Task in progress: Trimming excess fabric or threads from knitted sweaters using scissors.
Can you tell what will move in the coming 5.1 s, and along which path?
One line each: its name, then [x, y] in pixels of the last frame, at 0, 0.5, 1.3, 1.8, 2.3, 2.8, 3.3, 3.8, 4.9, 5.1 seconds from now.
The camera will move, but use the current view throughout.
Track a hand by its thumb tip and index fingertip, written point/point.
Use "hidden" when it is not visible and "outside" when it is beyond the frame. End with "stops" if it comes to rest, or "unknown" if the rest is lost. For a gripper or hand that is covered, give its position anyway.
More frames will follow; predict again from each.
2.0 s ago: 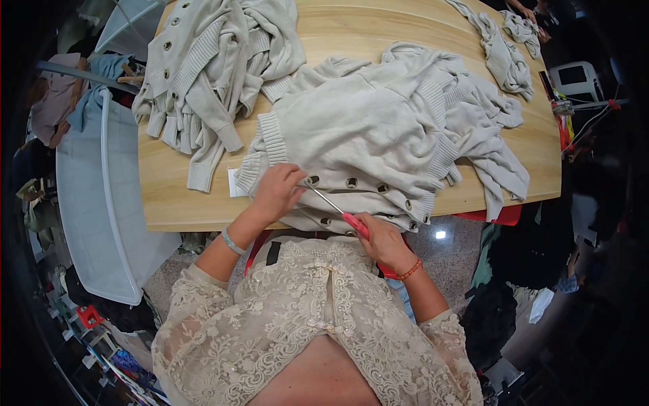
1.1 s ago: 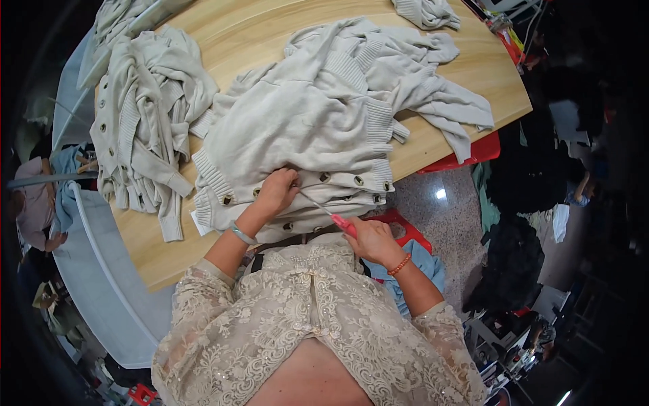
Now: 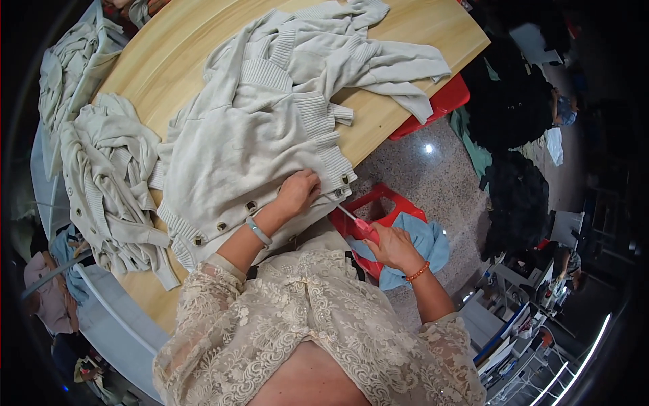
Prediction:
red-handled tool with long metal tip: [365, 228] [384, 225] [402, 158] [443, 50] [319, 61] [241, 87] outside outside [328, 162] [308, 198]
light grey buttoned knit cardigan: [314, 56] [314, 56] [321, 60] outside [221, 103] [237, 136] [214, 43] [184, 81] [229, 134] [231, 132]
left hand: [317, 192]/[314, 187] [343, 185]/[344, 179] [295, 51]/[291, 45] unknown
right hand: [367, 240]/[374, 228] [382, 236]/[389, 227] [393, 160]/[398, 165] [417, 58]/[421, 48] [312, 83]/[316, 73] [264, 105]/[257, 89] outside outside [332, 173]/[332, 157] [317, 204]/[313, 191]

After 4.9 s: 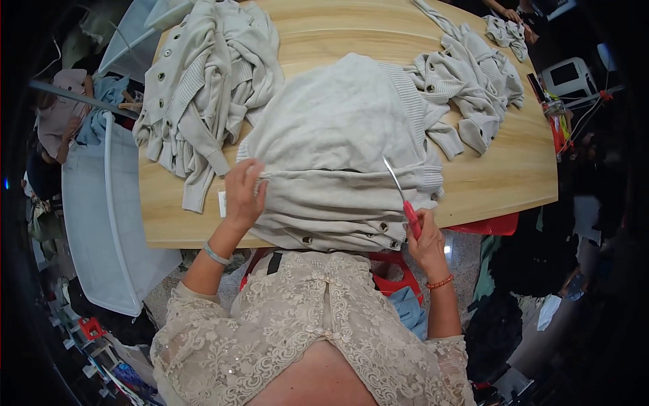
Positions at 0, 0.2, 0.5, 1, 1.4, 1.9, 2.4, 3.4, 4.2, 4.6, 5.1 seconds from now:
red-handled tool with long metal tip: [411, 216] [379, 231] [325, 230] [340, 241] [368, 240] [394, 231] [413, 236] [437, 238] [436, 235] [459, 223] [457, 142]
light grey buttoned knit cardigan: [340, 132] [339, 131] [339, 131] [339, 131] [339, 131] [338, 137] [336, 135] [337, 138] [341, 131] [342, 117] [338, 126]
left hand: [264, 186]/[263, 167] [282, 203]/[285, 183] [279, 203]/[281, 181] [275, 201]/[279, 179] [308, 196]/[316, 173] [351, 166]/[354, 160] [393, 172]/[392, 165] [418, 180]/[418, 173] [414, 175]/[415, 178] [396, 131]/[402, 126] [296, 89]/[293, 89]
right hand: [408, 226]/[416, 215] [382, 240]/[386, 229] [335, 243]/[341, 232] [344, 254]/[351, 243] [368, 250]/[373, 235] [389, 242]/[397, 234] [410, 246]/[418, 237] [435, 246]/[441, 237] [432, 244]/[438, 238] [453, 224]/[454, 224] [452, 149]/[451, 158]

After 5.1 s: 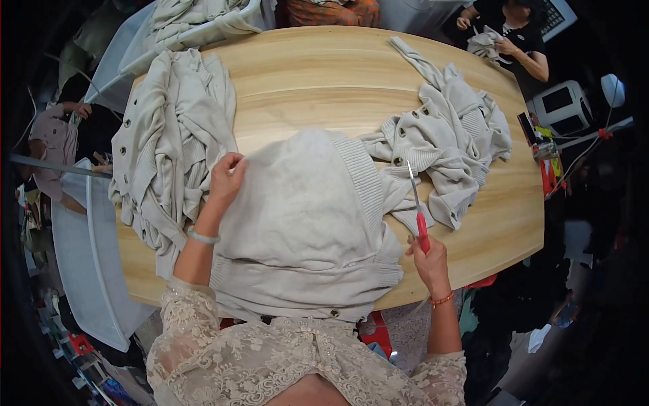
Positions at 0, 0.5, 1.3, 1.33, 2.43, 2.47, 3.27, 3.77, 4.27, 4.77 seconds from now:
red-handled tool with long metal tip: [422, 229] [361, 139] [348, 171] [349, 179] [497, 181] [506, 197] [320, 323] [307, 326] [309, 329] [326, 337]
light grey buttoned knit cardigan: [299, 203] [313, 214] [300, 235] [296, 237] [291, 214] [292, 217] [314, 222] stops
left hand: [250, 172]/[248, 170] [266, 218]/[262, 210] [307, 326]/[322, 321] [303, 334]/[319, 328] [152, 212]/[150, 205] [147, 210]/[144, 204] [235, 278]/[236, 275] [253, 287]/[255, 280] [270, 285]/[271, 281] [299, 284]/[300, 281]
right hand: [414, 239]/[413, 246] [348, 163]/[365, 153] [352, 201]/[356, 179] [354, 205]/[359, 187] [462, 198]/[464, 208] [474, 207]/[475, 217] [321, 331]/[325, 322] [307, 334]/[311, 326] [309, 338]/[315, 329] [325, 346]/[333, 340]

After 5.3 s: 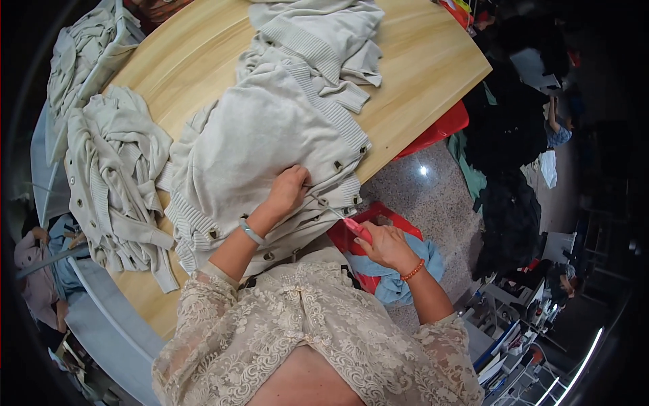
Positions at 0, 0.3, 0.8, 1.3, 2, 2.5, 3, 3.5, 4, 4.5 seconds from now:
red-handled tool with long metal tip: [356, 228] [376, 221] [393, 215] [400, 202] [422, 134] [370, 58] [349, 58] [444, 88] [542, 79] [317, 186]
light grey buttoned knit cardigan: [322, 32] [322, 32] [322, 32] [322, 32] outside [309, 23] outside outside outside [225, 161]
left hand: [304, 187]/[306, 180] [338, 179]/[338, 166] [351, 171]/[355, 161] [359, 164]/[359, 161] [322, 49]/[321, 48] [341, 185]/[337, 184] [313, 38]/[286, 41] outside unknown
right hand: [359, 239]/[366, 229] [373, 230]/[377, 220] [390, 224]/[395, 215] [395, 213]/[401, 203] [414, 135]/[417, 143] [362, 69]/[371, 69] [347, 74]/[347, 63] [426, 99]/[431, 84] [507, 75]/[521, 58] [327, 201]/[318, 192]

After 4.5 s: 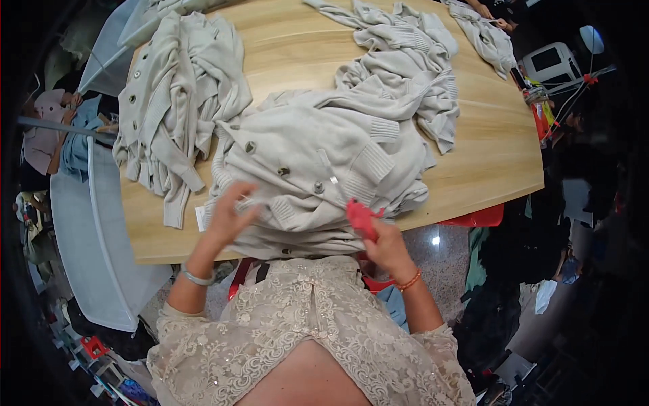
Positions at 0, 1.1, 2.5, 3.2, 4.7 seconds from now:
red-handled tool with long metal tip: [361, 218] [374, 153] [347, 197] [405, 234] [437, 224]
light grey buttoned knit cardigan: [314, 162] [306, 171] [290, 180] [291, 187] [311, 164]
left hand: [259, 211]/[254, 186] [276, 229]/[290, 216] [274, 267]/[282, 260] [184, 254]/[195, 254] [378, 206]/[388, 181]
right hand: [362, 235]/[360, 223] [380, 168]/[378, 160] [344, 212]/[342, 196] [380, 255]/[387, 241] [434, 238]/[443, 231]

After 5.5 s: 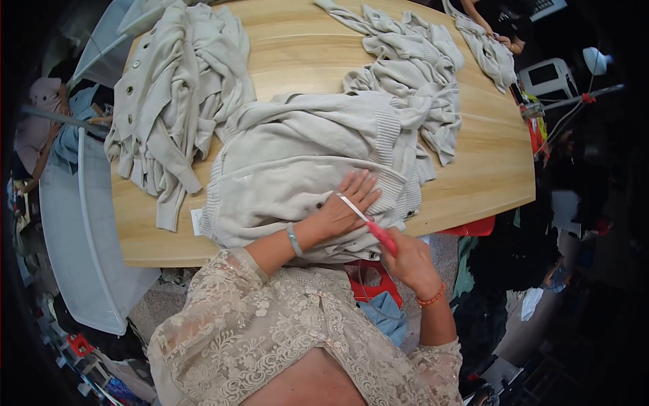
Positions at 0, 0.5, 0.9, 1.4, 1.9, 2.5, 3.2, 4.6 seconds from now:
red-handled tool with long metal tip: [381, 235] [355, 238] [289, 225] [295, 225] [420, 101] [388, 82] [446, 197] [328, 257]
left hand: [370, 219]/[379, 190] [296, 203]/[272, 169] [246, 198]/[224, 176] [223, 191]/[214, 176] [229, 133]/[219, 131] [236, 136]/[233, 121] [224, 219]/[229, 205] [266, 214]/[267, 201]
right hand: [383, 246]/[387, 236] [361, 251]/[363, 237] [300, 239]/[303, 227] [304, 238]/[309, 226] [406, 111]/[408, 120] [385, 99]/[388, 99] [455, 210]/[454, 203] [331, 270]/[334, 255]

